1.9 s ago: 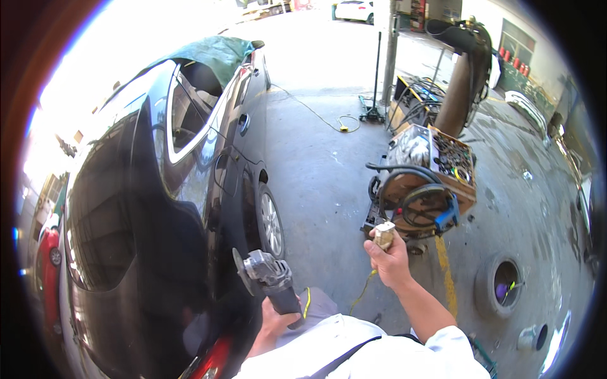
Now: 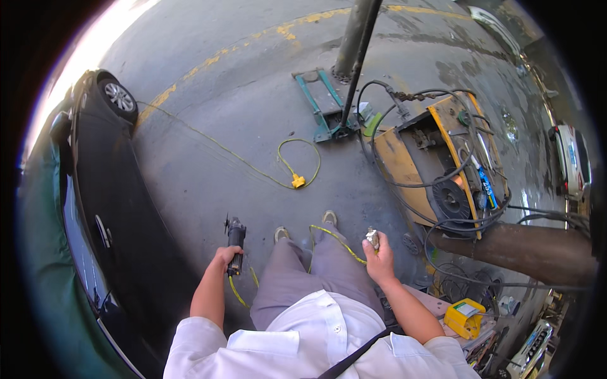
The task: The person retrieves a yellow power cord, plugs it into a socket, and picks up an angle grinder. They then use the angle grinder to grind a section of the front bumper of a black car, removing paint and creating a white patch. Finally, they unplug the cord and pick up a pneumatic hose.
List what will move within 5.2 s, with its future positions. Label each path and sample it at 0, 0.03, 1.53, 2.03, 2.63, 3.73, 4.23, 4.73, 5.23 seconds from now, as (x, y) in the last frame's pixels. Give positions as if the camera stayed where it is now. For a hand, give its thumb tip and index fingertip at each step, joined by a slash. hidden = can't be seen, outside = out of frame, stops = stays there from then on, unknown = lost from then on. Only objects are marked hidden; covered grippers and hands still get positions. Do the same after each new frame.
black and grey angle grinder: (235, 242) (238, 237) (242, 185) (242, 185) (242, 185) (237, 192) (242, 202) (213, 215) (119, 231)
white plug on yellow cord: (372, 238) (374, 234) (330, 167) (299, 161) (304, 164) (300, 154) (300, 154) (300, 154) hidden
yellow extension cord socket: (298, 181) (298, 181) (298, 181) (275, 153) (285, 164) (294, 159) stops
left hand: (241, 252)/(239, 255) (243, 249)/(239, 252) (294, 186)/(298, 174) (267, 151)/(282, 153) (290, 171)/(291, 163) (250, 201)/(240, 201) (250, 210)/(249, 212) (231, 251)/(240, 237) (157, 252)/(164, 241)
right hand: (365, 241)/(372, 234) (367, 237)/(375, 230) (321, 168)/(328, 162) (295, 165)/(299, 155) (301, 168)/(303, 160) (309, 166)/(310, 158) (306, 174)/(307, 170) (228, 217)/(228, 220) (124, 237)/(129, 231)

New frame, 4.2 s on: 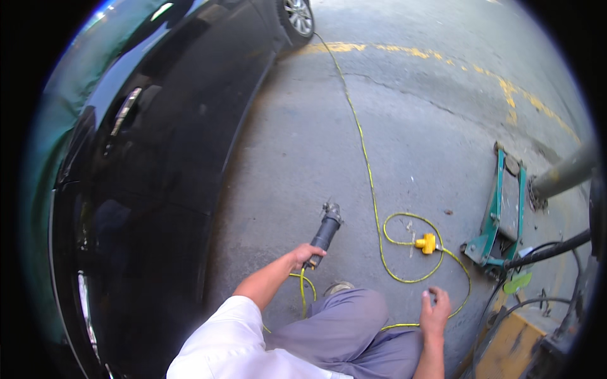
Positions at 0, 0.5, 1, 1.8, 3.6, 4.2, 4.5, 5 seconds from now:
black and grey angle grinder: (324, 235) (144, 316) (42, 154) (63, 157) (71, 156) (77, 149) stops
left hand: (324, 253)/(322, 252) outside/(197, 370) (36, 253)/(63, 241) (52, 199)/(80, 180) (77, 148)/(93, 151) (84, 148)/(97, 151) (82, 149)/(96, 151) (88, 147)/(99, 150)
right hand: (425, 295)/(430, 289) (168, 367)/(204, 326) (40, 170)/(64, 161) (59, 177)/(73, 170) (67, 172)/(88, 164) (72, 168)/(93, 160) (71, 168)/(93, 162) (75, 165)/(96, 159)

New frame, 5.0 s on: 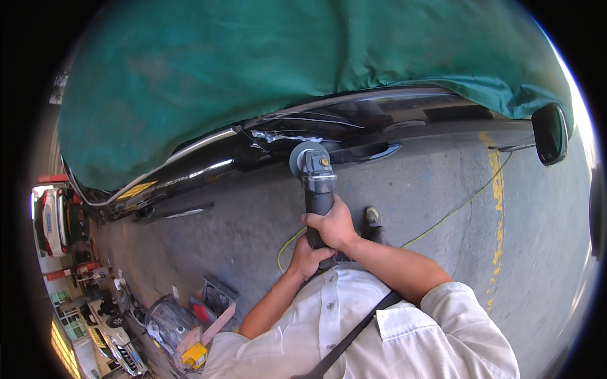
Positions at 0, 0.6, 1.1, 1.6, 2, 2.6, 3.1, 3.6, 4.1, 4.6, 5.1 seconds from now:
black and grey angle grinder: (319, 192) (327, 192) (372, 193) (378, 184) (348, 176) (320, 169) (314, 169) (303, 167) (299, 166) (311, 167) (304, 165)
left hand: (333, 248)/(335, 239) (339, 249)/(339, 239) (321, 199)/(307, 168) (329, 214)/(327, 201) (352, 238)/(352, 221) (338, 231)/(338, 220) (334, 229)/(333, 217) (327, 227)/(324, 212) (325, 225)/(321, 211) (332, 227)/(330, 213) (329, 223)/(326, 210)
right hand: (308, 214)/(322, 202) (316, 214)/(329, 202) (351, 212)/(364, 199) (356, 202)/(370, 194) (331, 198)/(345, 188) (308, 197)/(323, 183) (302, 196)/(317, 183) (292, 195)/(308, 181) unknown

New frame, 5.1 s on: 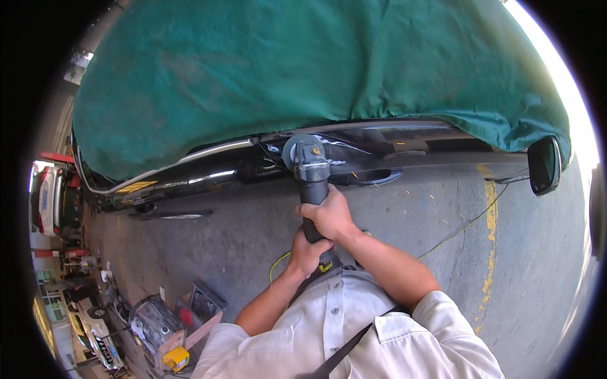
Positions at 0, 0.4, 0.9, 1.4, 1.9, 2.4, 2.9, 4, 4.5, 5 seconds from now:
black and grey angle grinder: (312, 182) (326, 188) (330, 187) (341, 191) (341, 193) (351, 195) (362, 195) (352, 195) (335, 189) (309, 185)
left hand: (331, 239)/(328, 227) (339, 245)/(338, 234) (341, 246)/(340, 235) (346, 249)/(342, 236) (346, 250)/(343, 236) (351, 252)/(346, 239) (353, 254)/(347, 240) (345, 251)/(340, 237) (338, 246)/(334, 234) (325, 240)/(324, 229)
right hand: (301, 207)/(317, 194) (312, 212)/(328, 201) unknown

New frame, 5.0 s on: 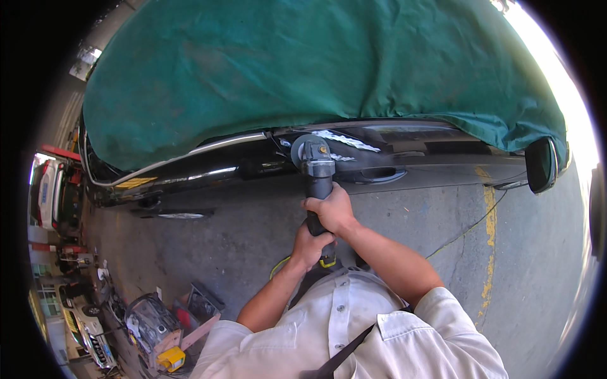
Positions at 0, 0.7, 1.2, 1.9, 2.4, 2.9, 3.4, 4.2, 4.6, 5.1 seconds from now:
black and grey angle grinder: (319, 180) (311, 205) (316, 193) (320, 198) (324, 200) (337, 202) (340, 199) (331, 197) (328, 196) (320, 197)
left hand: (333, 233)/(332, 223) (325, 257)/(325, 245) (326, 247)/(326, 234) (328, 251)/(327, 238) (331, 253)/(330, 241) (338, 254)/(336, 241) (341, 252)/(339, 239) (338, 249)/(335, 237) (339, 249)/(337, 238) (334, 249)/(333, 239)
right hand: (306, 201)/(321, 192) (301, 226)/(316, 216) (303, 213)/(318, 204) (308, 218)/(321, 211) (311, 219)/(324, 212) (323, 219)/(334, 213) (325, 217)/(338, 211) (318, 216)/(330, 208) (316, 218)/(329, 208) (309, 219)/(322, 210)

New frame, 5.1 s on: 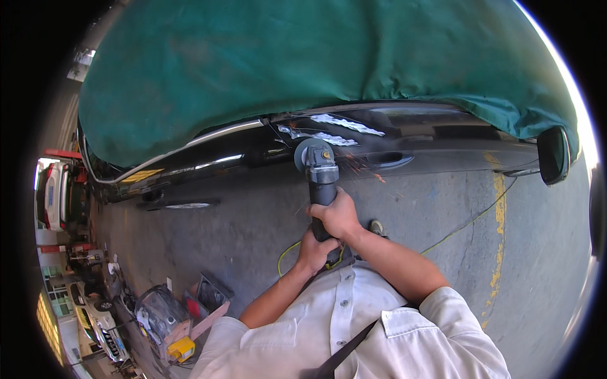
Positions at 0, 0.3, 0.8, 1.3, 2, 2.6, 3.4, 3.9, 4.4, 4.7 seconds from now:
black and grey angle grinder: (322, 184) (318, 183) (325, 185) (333, 187) (341, 187) (348, 186) (319, 180) (320, 176) (317, 179) (312, 199)
left hand: (338, 238)/(337, 228) (337, 235)/(336, 225) (338, 239)/(336, 227) (341, 243)/(340, 231) (349, 243)/(350, 233) (352, 244)/(353, 235) (337, 234)/(336, 224) (336, 232)/(337, 222) (338, 235)/(335, 224) (330, 255)/(331, 244)
right hand: (311, 208)/(325, 197) (309, 205)/(323, 194) (313, 208)/(327, 198) (319, 208)/(333, 199) (328, 208)/(343, 199) (334, 206)/(348, 200) (308, 204)/(324, 193) (309, 200)/(324, 188) (308, 204)/(324, 193) (303, 224)/(318, 212)

